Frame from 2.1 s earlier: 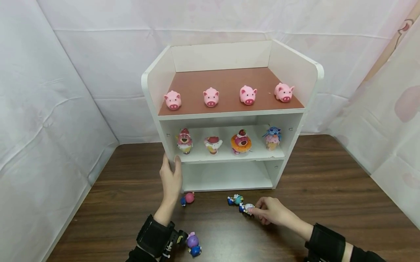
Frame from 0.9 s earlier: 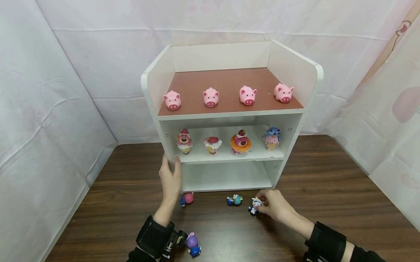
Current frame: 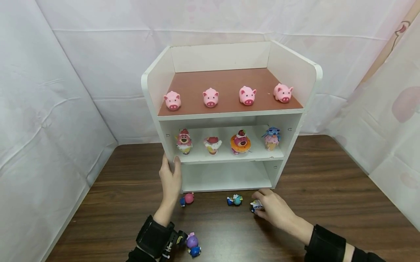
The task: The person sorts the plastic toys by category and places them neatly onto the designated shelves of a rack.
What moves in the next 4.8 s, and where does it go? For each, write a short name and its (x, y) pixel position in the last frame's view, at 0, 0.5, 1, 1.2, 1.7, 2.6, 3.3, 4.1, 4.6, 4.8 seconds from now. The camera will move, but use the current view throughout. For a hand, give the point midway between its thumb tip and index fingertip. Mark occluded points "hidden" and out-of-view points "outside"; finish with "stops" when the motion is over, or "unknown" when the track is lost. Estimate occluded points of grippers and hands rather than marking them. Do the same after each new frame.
penguin figurine with gray-white hat: (256, 206) (254, 207) (255, 194) (257, 189) (258, 178) (258, 175) (259, 175) stops
right hand: (254, 208) (254, 207) (257, 194) (258, 187) (261, 177) (260, 174) (250, 181) (233, 197) stops

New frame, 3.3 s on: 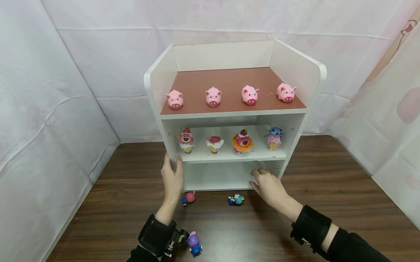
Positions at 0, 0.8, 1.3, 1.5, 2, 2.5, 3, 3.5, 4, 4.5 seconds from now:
penguin figurine with teal hat: (236, 199) (235, 201) (234, 201) (236, 202) (240, 197) (240, 197) (241, 197) (241, 196) (241, 186) (240, 176)
right hand: (251, 181) (234, 197) (234, 200) (235, 200) (238, 196) (238, 198) (237, 198) (237, 199) (237, 187) (237, 177)

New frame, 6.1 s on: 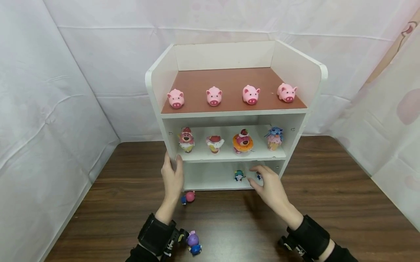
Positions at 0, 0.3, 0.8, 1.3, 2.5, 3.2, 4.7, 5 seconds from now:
right hand: (250, 176) (267, 171) (292, 157) (288, 146) (288, 148) unknown

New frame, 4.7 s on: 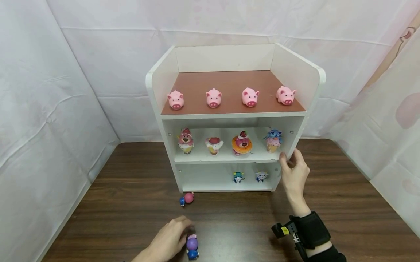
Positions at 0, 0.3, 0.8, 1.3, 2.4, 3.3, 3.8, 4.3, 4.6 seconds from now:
penguin figurine with purple hat: (192, 247) (193, 250) (194, 251) (196, 243) (197, 222) (205, 237) (204, 230) (203, 211) (203, 210)
left hand: (189, 234) (190, 249) (194, 253) (198, 248) (198, 226) (206, 236) (205, 229) (203, 212) (203, 211)

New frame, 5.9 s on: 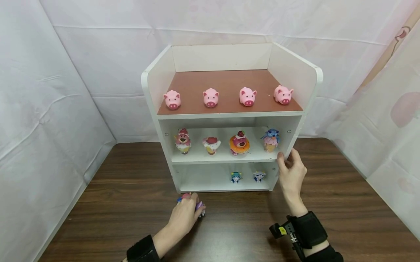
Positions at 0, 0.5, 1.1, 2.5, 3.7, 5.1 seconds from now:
penguin figurine with purple hat: (201, 209) (202, 209) (202, 207) (214, 176) stops
left hand: (200, 208) (200, 209) (202, 209) (214, 176) (210, 175) (188, 204)

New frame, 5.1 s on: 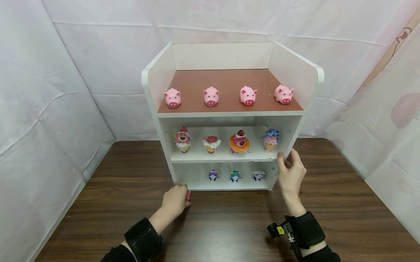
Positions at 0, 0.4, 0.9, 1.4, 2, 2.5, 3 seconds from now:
penguin figurine with pink hat: (188, 196) (189, 195) (191, 191) (189, 194) (190, 193) (190, 193) (193, 182)
left hand: (187, 203) (186, 200) (192, 194) (189, 197) (190, 194) (189, 195) (190, 184)

